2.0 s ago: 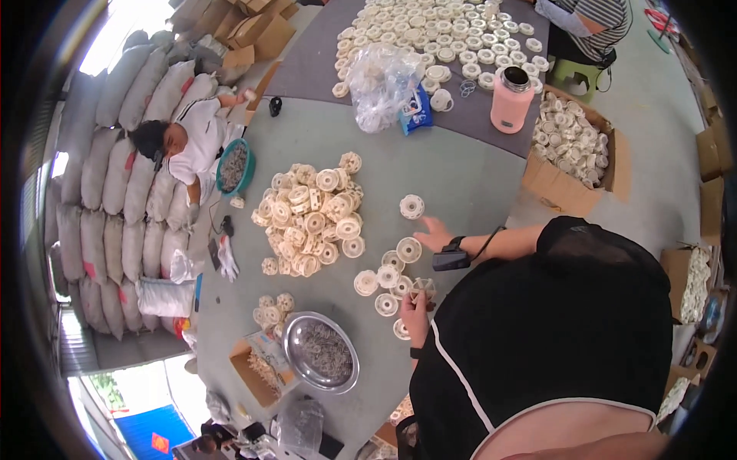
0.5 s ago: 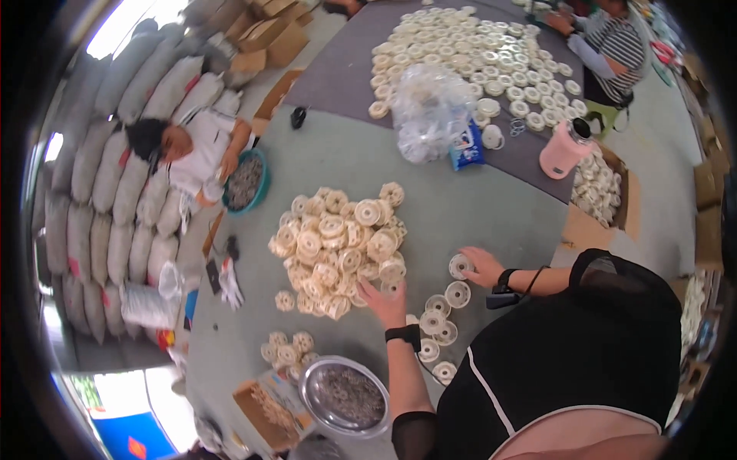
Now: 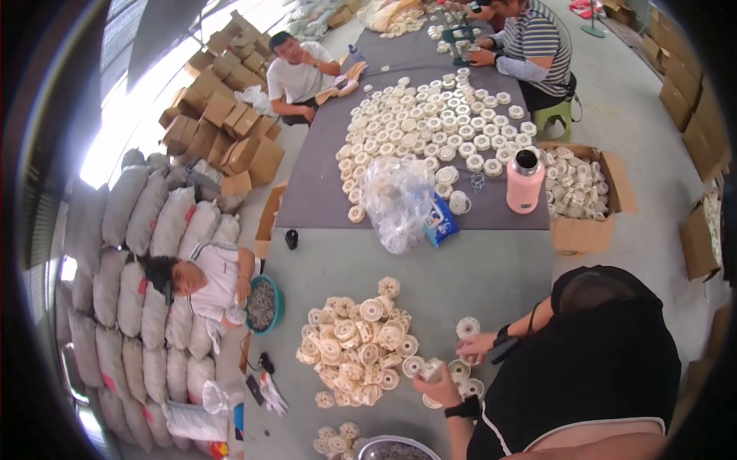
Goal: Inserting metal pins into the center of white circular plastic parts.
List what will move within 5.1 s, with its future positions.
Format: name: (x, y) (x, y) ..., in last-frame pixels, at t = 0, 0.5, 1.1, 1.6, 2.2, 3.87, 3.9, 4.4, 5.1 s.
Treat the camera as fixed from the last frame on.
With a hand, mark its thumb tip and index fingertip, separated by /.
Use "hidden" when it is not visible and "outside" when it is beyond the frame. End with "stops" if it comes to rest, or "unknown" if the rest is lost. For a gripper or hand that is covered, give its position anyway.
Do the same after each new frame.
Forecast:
white circular plastic part: (431, 370) (479, 378) (488, 383) (502, 379) (512, 374) (498, 374) (499, 372) (495, 375) (485, 330)
left hand: (444, 365)/(418, 370) (482, 378)/(461, 375) (489, 380)/(467, 372) (506, 380)/(485, 371) (511, 381)/(495, 374) (500, 370)/(494, 367) (497, 370)/(492, 369) (422, 442)/(424, 439) (471, 389)/(468, 390)
right hand: (458, 352)/(459, 356) (469, 374)/(464, 366) (472, 374)/(472, 390) (481, 370)/(482, 380) (499, 359)/(485, 373) (488, 367)/(481, 362) (487, 364)/(481, 360) (485, 370)/(482, 367) (478, 309)/(477, 322)

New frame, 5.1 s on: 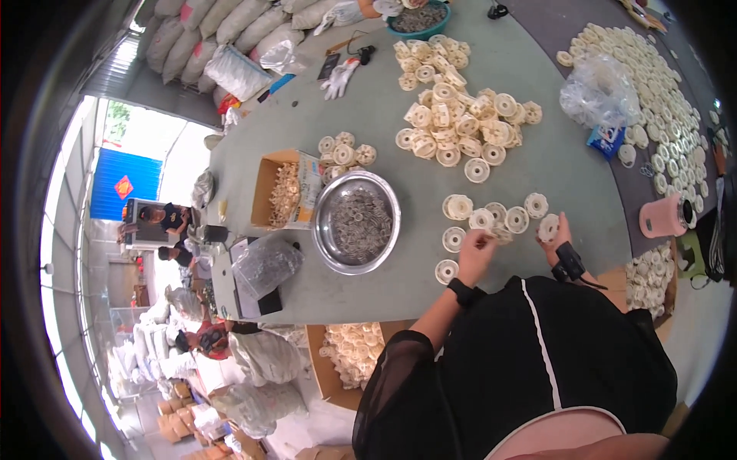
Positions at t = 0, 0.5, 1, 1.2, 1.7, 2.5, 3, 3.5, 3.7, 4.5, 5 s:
white circular plastic part: (548, 228) (541, 207) (524, 193) stops
white circular plastic part: hidden hidden (501, 154) (488, 138) (505, 227) (516, 256) (508, 252) (525, 248) (516, 251) stops
left hand: (492, 240)/(488, 237) (358, 201)/(359, 200) (504, 160)/(499, 136) (497, 151)/(500, 124) (516, 238)/(515, 219) (521, 259)/(525, 243) (517, 258)/(517, 243) (523, 254)/(522, 237) (520, 252)/(521, 235) (518, 252)/(526, 233) (522, 253)/(516, 247)
right hand: (561, 213)/(547, 218) (535, 211)/(532, 207) (525, 220)/(533, 205) (532, 216)/(539, 202) (505, 221)/(498, 220) (522, 233)/(510, 243) (514, 238)/(504, 238) (515, 247)/(517, 234) (521, 244)/(516, 233) (511, 249)/(516, 232) (515, 235)/(509, 239)

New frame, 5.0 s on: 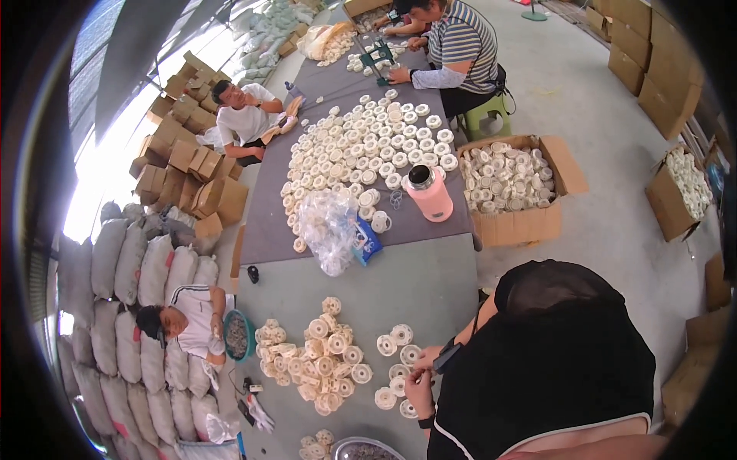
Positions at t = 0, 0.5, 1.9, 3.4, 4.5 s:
white circular plastic part: (421, 370) (431, 364) (419, 357) (402, 331) (421, 364)
left hand: (425, 369)/(422, 370) (434, 365)/(425, 365) (426, 374)/(404, 374) (382, 367)/(366, 365) (416, 375)/(409, 372)
right hand: (412, 369)/(419, 369) (424, 364)/(421, 357) (407, 343)/(408, 361) (394, 346)/(387, 341) (407, 357)/(412, 368)

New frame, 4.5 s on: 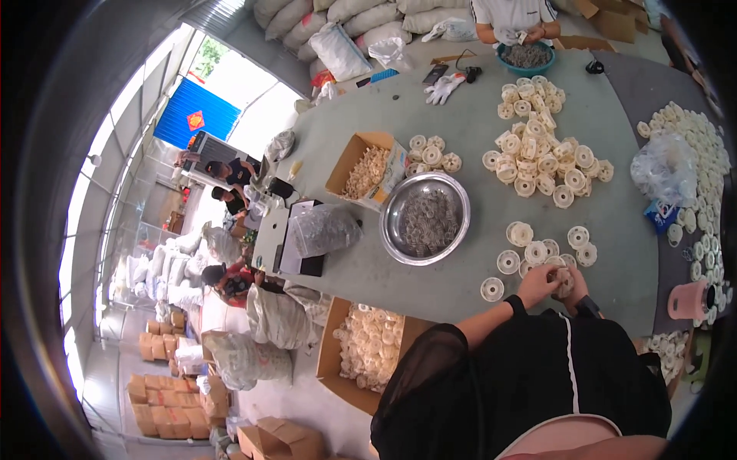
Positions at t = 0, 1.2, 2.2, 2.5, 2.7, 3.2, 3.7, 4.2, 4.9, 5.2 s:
white circular plastic part: (561, 279) (562, 288) (555, 285) (560, 275) (558, 272) (567, 264) (561, 240) stops
white circular plastic part: hidden hidden hidden hidden hidden (527, 184) (527, 184) (527, 183) (575, 252) (563, 269)
left hand: (560, 280)/(560, 270) (566, 299)/(566, 281) (518, 247)/(521, 248) (455, 220)/(450, 218) (528, 262)/(526, 242) (513, 248)/(515, 249) (369, 184)/(384, 185) (527, 204)/(524, 198) (560, 242)/(565, 245) (554, 270)/(556, 254)
right hand: (570, 265)/(556, 268) (575, 264)/(549, 270) (566, 269)/(548, 272) (574, 264)/(557, 262) (571, 261)/(554, 260) (575, 248)/(568, 249) (573, 261)/(580, 253) (571, 254)/(581, 243) (584, 242)/(571, 241) (566, 256)/(553, 258)

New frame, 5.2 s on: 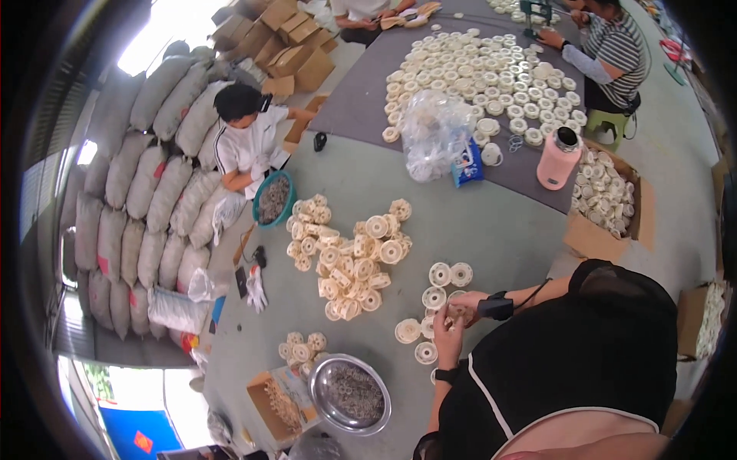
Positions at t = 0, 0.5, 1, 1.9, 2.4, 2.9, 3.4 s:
white circular plastic part: (458, 314) (467, 321) (465, 318) (463, 319) (463, 319) (461, 318) (447, 288)
left hand: (456, 318)/(444, 308) (464, 325)/(454, 314) (466, 322)/(457, 315) (466, 324)/(456, 315) (465, 320)/(460, 316) (461, 318)/(455, 317) (417, 326)/(422, 323)
right hand: (450, 300)/(446, 310) (453, 312)/(449, 325) (461, 316)/(458, 308) (463, 326)/(456, 312) (459, 311)/(458, 310) (461, 306)/(457, 303) (442, 281)/(441, 276)

